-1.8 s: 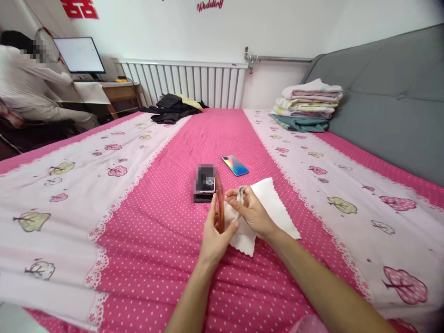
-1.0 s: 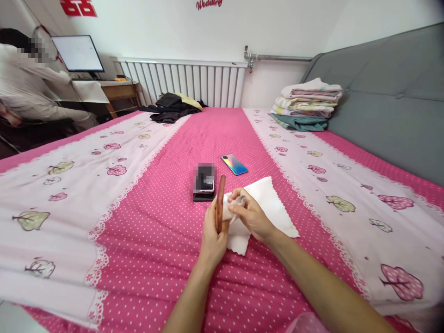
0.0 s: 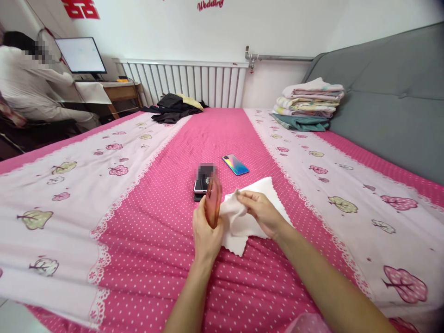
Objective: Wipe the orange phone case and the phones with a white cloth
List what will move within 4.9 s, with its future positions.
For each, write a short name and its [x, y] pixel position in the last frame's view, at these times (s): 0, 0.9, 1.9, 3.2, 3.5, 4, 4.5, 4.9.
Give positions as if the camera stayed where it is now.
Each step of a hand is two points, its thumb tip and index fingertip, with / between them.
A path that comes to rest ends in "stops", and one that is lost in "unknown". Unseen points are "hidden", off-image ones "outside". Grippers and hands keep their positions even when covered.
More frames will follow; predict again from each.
orange translucent phone case: [208, 200] [222, 201] [221, 204] [222, 202] [220, 202] [224, 204] [223, 205] [222, 234]
white cloth with scalloped edges: [253, 214] [254, 205] [259, 205] [261, 205] [257, 209] [260, 209] [267, 207] [264, 208]
right hand: [239, 195]/[240, 200] [247, 191]/[240, 193] [241, 210]/[242, 211] [243, 200]/[238, 196] [247, 201]/[237, 196] [247, 199]/[240, 202] [237, 202]/[237, 194] [228, 212]/[226, 212]

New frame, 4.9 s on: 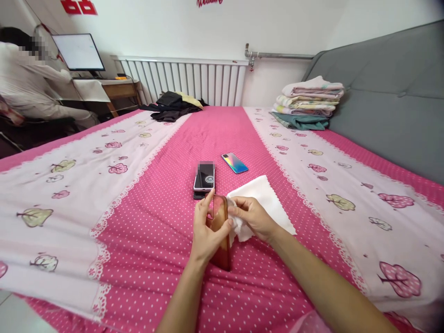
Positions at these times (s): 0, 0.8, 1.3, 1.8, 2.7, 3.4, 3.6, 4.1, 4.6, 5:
left hand: [229, 218]/[212, 190] [230, 224]/[220, 198] [233, 224]/[224, 200] [228, 222]/[215, 196] [234, 229]/[228, 201] [229, 224]/[218, 197] [227, 222]/[215, 196] [224, 225]/[212, 197] [232, 233]/[227, 203] [234, 239]/[219, 200]
right hand: [227, 209]/[224, 209] [231, 204]/[236, 203] [234, 203]/[237, 202] [229, 215]/[236, 210] [232, 204]/[242, 207] [231, 206]/[238, 205] [229, 211]/[237, 207] [222, 223]/[231, 218] [234, 208]/[243, 210] [231, 213]/[241, 213]

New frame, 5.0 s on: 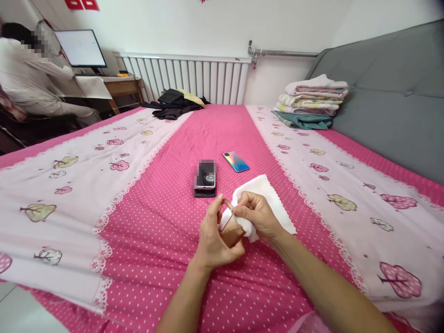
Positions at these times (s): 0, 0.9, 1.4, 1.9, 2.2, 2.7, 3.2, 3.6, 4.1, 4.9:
orange translucent phone case: [230, 228] [226, 221] [219, 187] [195, 205] [202, 204] [194, 202] [196, 206] [199, 206] [222, 213] [229, 221]
left hand: [234, 237]/[220, 197] [235, 228]/[224, 199] [217, 206]/[190, 192] [195, 203]/[198, 203] [209, 205]/[208, 213] [208, 202]/[205, 204] [203, 201]/[203, 204] [208, 202]/[206, 213] [233, 219]/[227, 232] [241, 228]/[239, 210]
right hand: [232, 210]/[242, 211] [244, 194]/[244, 196] [240, 196]/[243, 193] [215, 222]/[221, 213] [229, 200]/[234, 209] [238, 194]/[229, 206] [223, 212]/[226, 207] [224, 213]/[226, 211] [234, 200]/[237, 200] [239, 194]/[237, 186]

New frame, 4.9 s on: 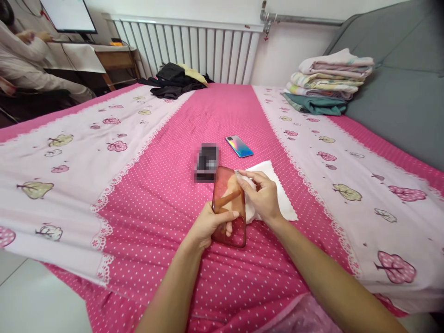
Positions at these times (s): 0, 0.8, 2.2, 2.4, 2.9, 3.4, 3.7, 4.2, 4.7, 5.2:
orange translucent phone case: [229, 205] [232, 211] [230, 210] [233, 220] [230, 212] [231, 214] [227, 212] [215, 201] [233, 206] [219, 193]
left hand: [241, 213]/[239, 196] [245, 222]/[246, 205] [242, 226]/[238, 222] [248, 231]/[247, 225] [243, 228]/[237, 219] [241, 222]/[246, 206] [221, 197]/[240, 198] [197, 184]/[227, 185] [221, 190]/[245, 200] [208, 187]/[225, 180]
right hand: [241, 179]/[239, 171] [244, 179]/[240, 177] [221, 206]/[214, 205] [233, 188]/[226, 185] [223, 210]/[212, 208] [235, 188]/[228, 184] [244, 179]/[238, 173] [227, 209]/[216, 210] [233, 191]/[227, 187] [218, 215]/[209, 210]

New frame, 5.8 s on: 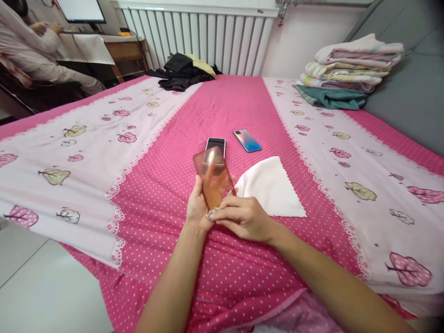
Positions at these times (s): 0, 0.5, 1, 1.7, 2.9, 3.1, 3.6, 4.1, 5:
orange translucent phone case: [214, 181] [208, 179] [209, 180] [227, 189] [224, 185] [218, 180] [240, 186] [204, 182] [209, 190]
white cloth with scalloped edges: [268, 187] [266, 186] [266, 186] [275, 185] [274, 184] [268, 186] [263, 189] [266, 187] [286, 183]
left hand: [200, 175]/[216, 165] [191, 173]/[211, 163] [194, 171]/[209, 160] [214, 179]/[233, 169] [216, 179]/[229, 166] [220, 184]/[225, 167] [243, 202]/[236, 172] [191, 178]/[205, 161] [182, 177]/[222, 166]
right hand: [218, 221]/[211, 219] [235, 210]/[228, 211] [244, 193]/[237, 193] [230, 198]/[223, 199] [238, 187]/[235, 187] [237, 187]/[236, 191] [256, 174]/[249, 174] [239, 184]/[233, 181] [334, 158]/[334, 150]

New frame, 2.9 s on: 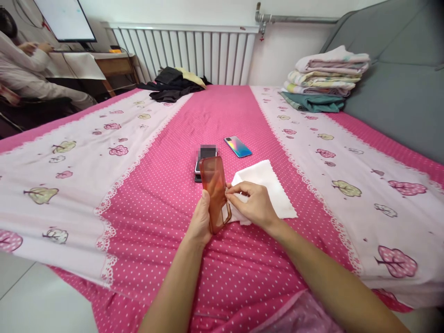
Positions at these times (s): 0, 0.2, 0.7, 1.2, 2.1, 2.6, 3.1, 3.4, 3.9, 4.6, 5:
orange translucent phone case: [215, 193] [208, 189] [231, 193] [195, 191] [200, 199] [216, 205] [214, 212] [214, 219] [205, 214] [225, 226] [225, 226]
white cloth with scalloped edges: [263, 189] [258, 191] [252, 194] [255, 192] [275, 187] [265, 196] [263, 194] [261, 194] [256, 196] [255, 198] [260, 193]
left hand: [206, 188]/[220, 174] [210, 193]/[215, 176] [235, 209]/[226, 179] [181, 189]/[196, 171] [172, 189]/[212, 174] [191, 187]/[231, 183] [196, 188]/[225, 183] [196, 188]/[223, 184] [186, 187]/[218, 179] [218, 196]/[238, 195] [218, 196]/[234, 195]
right hand: [229, 194]/[226, 195] [228, 194]/[228, 198] [244, 180]/[239, 181] [229, 191]/[224, 188] [315, 160]/[315, 154] [242, 183]/[241, 179] [216, 207]/[208, 206] [211, 219]/[205, 219] [215, 249]/[207, 254] [233, 192]/[229, 190] [227, 198]/[223, 190]

